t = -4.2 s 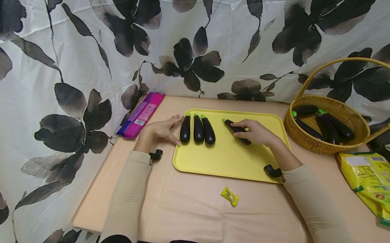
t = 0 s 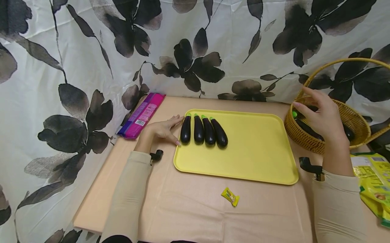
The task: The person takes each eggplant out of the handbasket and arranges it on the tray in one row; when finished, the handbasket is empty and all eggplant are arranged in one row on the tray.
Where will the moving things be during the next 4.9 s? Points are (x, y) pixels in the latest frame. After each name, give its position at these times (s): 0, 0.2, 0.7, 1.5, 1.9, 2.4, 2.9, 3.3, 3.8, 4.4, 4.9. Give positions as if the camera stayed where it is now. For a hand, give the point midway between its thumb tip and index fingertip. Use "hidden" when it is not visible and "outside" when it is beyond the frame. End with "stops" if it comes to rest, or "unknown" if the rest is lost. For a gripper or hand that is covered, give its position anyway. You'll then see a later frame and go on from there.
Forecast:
dark eggplant with pale purple stem: (328, 128) (328, 128) (328, 128) (328, 128) (328, 128) (327, 129) (327, 129) (326, 129) (323, 126) (329, 111) (314, 106)
right hand: (300, 93) (306, 94) (316, 100) (325, 110) (325, 113) (322, 118) (320, 119) (320, 120) (323, 116) (336, 97) (315, 96)

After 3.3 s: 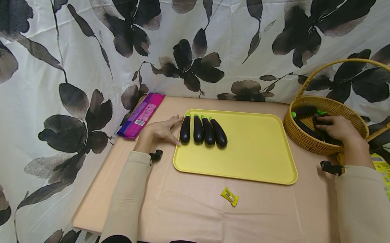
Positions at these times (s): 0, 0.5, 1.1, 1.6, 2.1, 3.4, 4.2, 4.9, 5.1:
dark eggplant with pale purple stem: (325, 129) (323, 126) (329, 111) (313, 107) (286, 110) (249, 127) (237, 134) (231, 135) (231, 135)
right hand: (319, 121) (322, 117) (335, 97) (314, 97) (285, 101) (243, 121) (230, 128) (227, 128) (227, 128)

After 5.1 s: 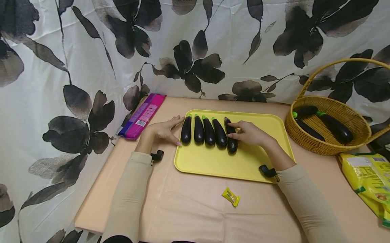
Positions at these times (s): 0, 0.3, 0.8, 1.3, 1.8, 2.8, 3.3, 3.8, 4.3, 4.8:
right hand: (228, 129) (228, 129) (239, 119) (258, 110) (281, 103) (321, 103) (327, 109) (329, 115) unknown

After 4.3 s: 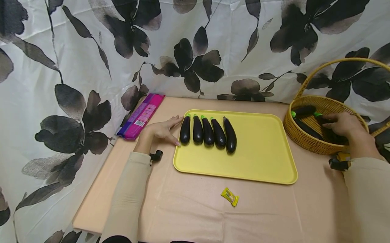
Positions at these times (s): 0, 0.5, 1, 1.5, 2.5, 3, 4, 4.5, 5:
dark eggplant with green stem: (332, 128) (330, 128) (331, 116) (319, 110) (273, 109) (260, 114) (245, 129) (244, 133) (242, 134)

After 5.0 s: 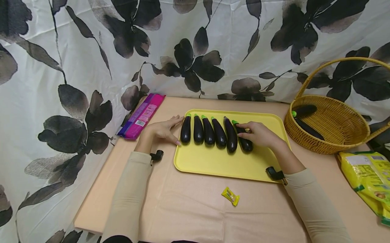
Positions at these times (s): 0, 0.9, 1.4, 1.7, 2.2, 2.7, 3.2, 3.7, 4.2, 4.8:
dark eggplant with green stem: (308, 127) (308, 127) (308, 127) (308, 127) (308, 127) (308, 127) (307, 125) (308, 121) (313, 110) (303, 105)
right hand: (236, 129) (253, 113) (288, 100) (301, 100) (308, 111) (305, 116) (302, 119) (305, 114) (316, 101) (305, 97)

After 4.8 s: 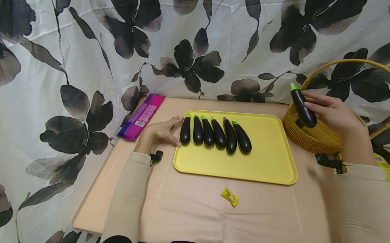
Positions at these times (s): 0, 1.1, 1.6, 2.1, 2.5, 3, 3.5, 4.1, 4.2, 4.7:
dark eggplant with green stem: (303, 106) (280, 113) (269, 118) (262, 125) (259, 130) (257, 135) (255, 137) stops
right hand: (305, 98) (282, 105) (268, 110) (259, 117) (253, 123) (250, 129) (250, 131) (249, 131) (249, 130) (258, 113)

